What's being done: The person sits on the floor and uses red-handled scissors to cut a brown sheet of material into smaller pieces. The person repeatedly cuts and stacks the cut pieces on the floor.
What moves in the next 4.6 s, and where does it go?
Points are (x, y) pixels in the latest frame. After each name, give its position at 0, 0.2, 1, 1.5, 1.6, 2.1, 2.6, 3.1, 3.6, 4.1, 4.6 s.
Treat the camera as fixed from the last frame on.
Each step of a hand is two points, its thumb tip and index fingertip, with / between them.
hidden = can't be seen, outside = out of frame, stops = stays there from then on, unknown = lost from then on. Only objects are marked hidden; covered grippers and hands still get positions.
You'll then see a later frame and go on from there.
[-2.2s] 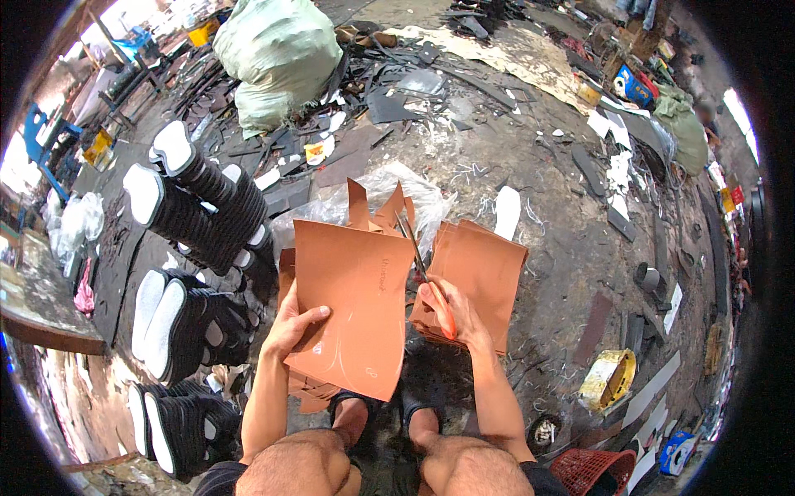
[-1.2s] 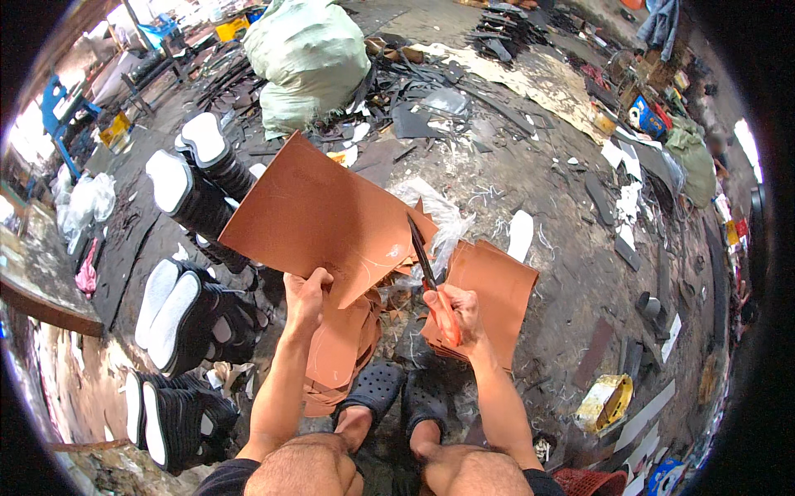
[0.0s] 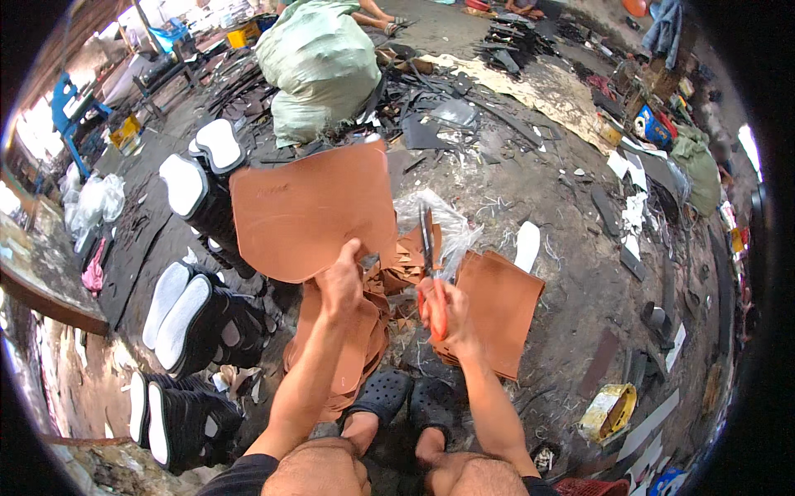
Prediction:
red-handled scissors: (432, 280) (446, 265) (537, 271) (480, 313) (458, 306) (430, 308) (438, 277) (443, 261) (446, 277) (438, 294) (437, 294)
brown sheet: (316, 210) (347, 235) (362, 339) stops
brown sheet: (496, 310) (496, 310) (496, 310) (406, 304) (398, 314) (342, 236) (352, 244) (377, 287) (320, 214) (345, 223) (367, 247)
left hand: (357, 244)/(341, 227) (346, 275)/(331, 257) (480, 316)/(450, 273) (371, 328)/(362, 289) (365, 333)/(356, 292) (388, 264)/(367, 248) (352, 284)/(340, 264) (332, 305)/(330, 265) (356, 253)/(338, 235) (352, 275)/(347, 260) (353, 299)/(347, 270)
right hand: (424, 281)/(422, 295) (438, 269)/(439, 272) (541, 273)/(521, 279) (474, 312)/(468, 317) (456, 311)/(457, 310) (426, 311)/(427, 325) (429, 286)/(435, 290) (436, 270)/(440, 277) (438, 280)/(436, 291) (431, 300)/(439, 313) (434, 300)/(430, 313)

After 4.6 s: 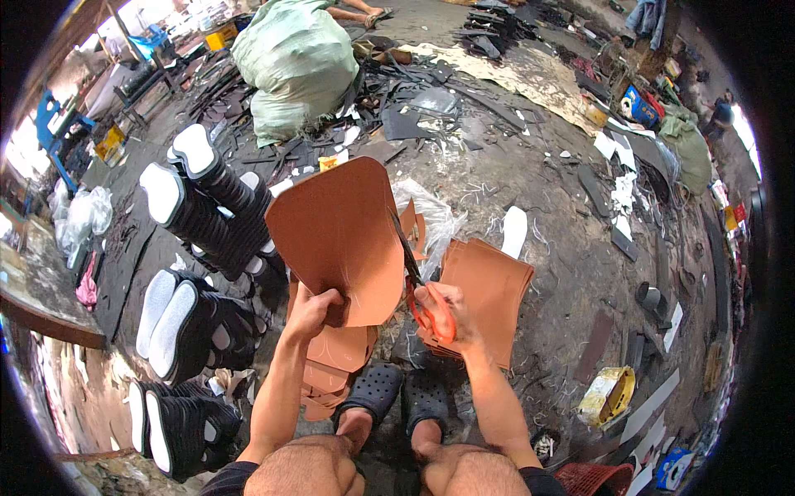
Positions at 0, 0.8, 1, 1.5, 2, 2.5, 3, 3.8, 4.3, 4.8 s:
red-handled scissors: (421, 285) (407, 262) (423, 239) (547, 284) (443, 288) (430, 278) (425, 269) (428, 253) (422, 267) (438, 254)
brown sheet: (340, 242) (334, 272) (330, 301) (309, 304) stops
brown sheet: (483, 295) (483, 295) (483, 295) (476, 300) (378, 312) (302, 221) (322, 234) (354, 287) (290, 217) (304, 222)
left hand: (339, 294)/(331, 265) (325, 328)/(326, 314) (305, 340)/(299, 318) (444, 303)/(430, 284) (349, 316)/(340, 277) (353, 238)/(338, 227) (344, 271)/(331, 252) (324, 292)/(335, 274) (356, 238)/(336, 220) (318, 269)/(315, 257)
right hand: (418, 291)/(416, 305) (400, 257)/(405, 274) (425, 240)/(422, 261) (548, 281)/(528, 292) (441, 293)/(442, 309) (424, 278)/(425, 299) (413, 280)/(419, 267) (422, 263)/(430, 267) (414, 274)/(411, 281) (435, 256)/(427, 266)

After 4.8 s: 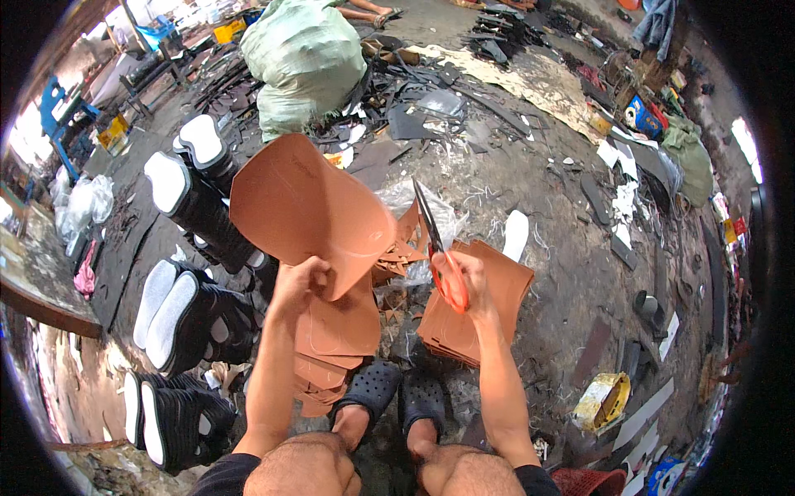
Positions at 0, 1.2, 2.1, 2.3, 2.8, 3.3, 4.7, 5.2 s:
red-handled scissors: (441, 254) (453, 291) (440, 265) (442, 249) (415, 272) (431, 256) (443, 288) (439, 252)
brown sheet: (312, 217) (338, 325) (338, 325) (338, 325) (338, 325) (338, 325) hidden hidden
brown sheet: (487, 298) (381, 305) (314, 210) (335, 237) (333, 216) (324, 219) hidden (325, 313)
brown sheet: hidden (487, 295) (487, 295) (487, 295) (487, 295) (487, 295) (345, 284) (326, 198)
left hand: (321, 265)/(318, 253) (343, 299)/(346, 270) (312, 240)/(290, 221) (316, 266)/(314, 236) (360, 246)/(347, 226) (337, 255)/(326, 239) (340, 294)/(344, 269) (349, 243)/(316, 220)
right hand: (438, 256)/(430, 265) (449, 296)/(448, 305) (436, 271)/(432, 269) (438, 255)/(434, 261) (411, 278)/(412, 285) (431, 261)/(432, 275) (441, 297)/(437, 309) (428, 258)/(434, 259)

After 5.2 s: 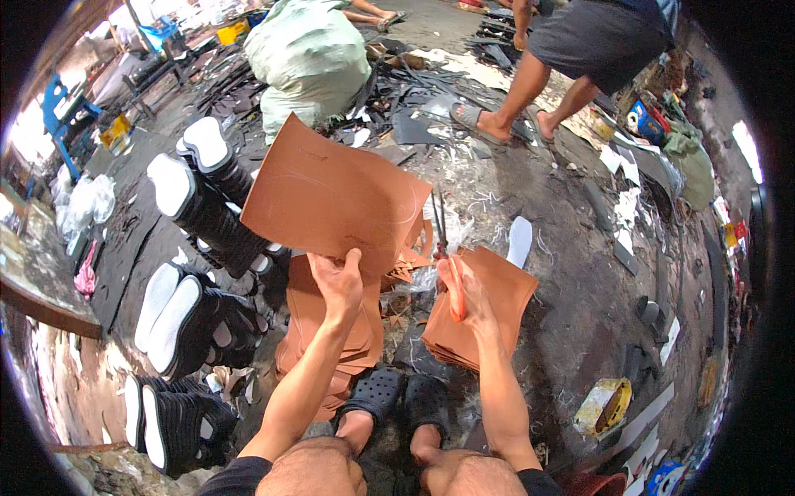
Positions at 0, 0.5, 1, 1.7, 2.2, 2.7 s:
red-handled scissors: (447, 259) (453, 254) (454, 260) (428, 267) (446, 255) (556, 263)
brown sheet: (335, 202) (355, 232) (378, 277) (318, 218) (314, 231) (328, 300)
left hand: (357, 249)/(324, 224) (332, 270)/(323, 228) (339, 301)/(347, 252) (357, 247)/(348, 237) (321, 272)/(317, 268) (486, 309)/(456, 266)
right hand: (437, 265)/(442, 265) (448, 260)/(446, 279) (448, 270)/(451, 266) (423, 272)/(424, 290) (442, 261)/(438, 266) (564, 262)/(538, 263)

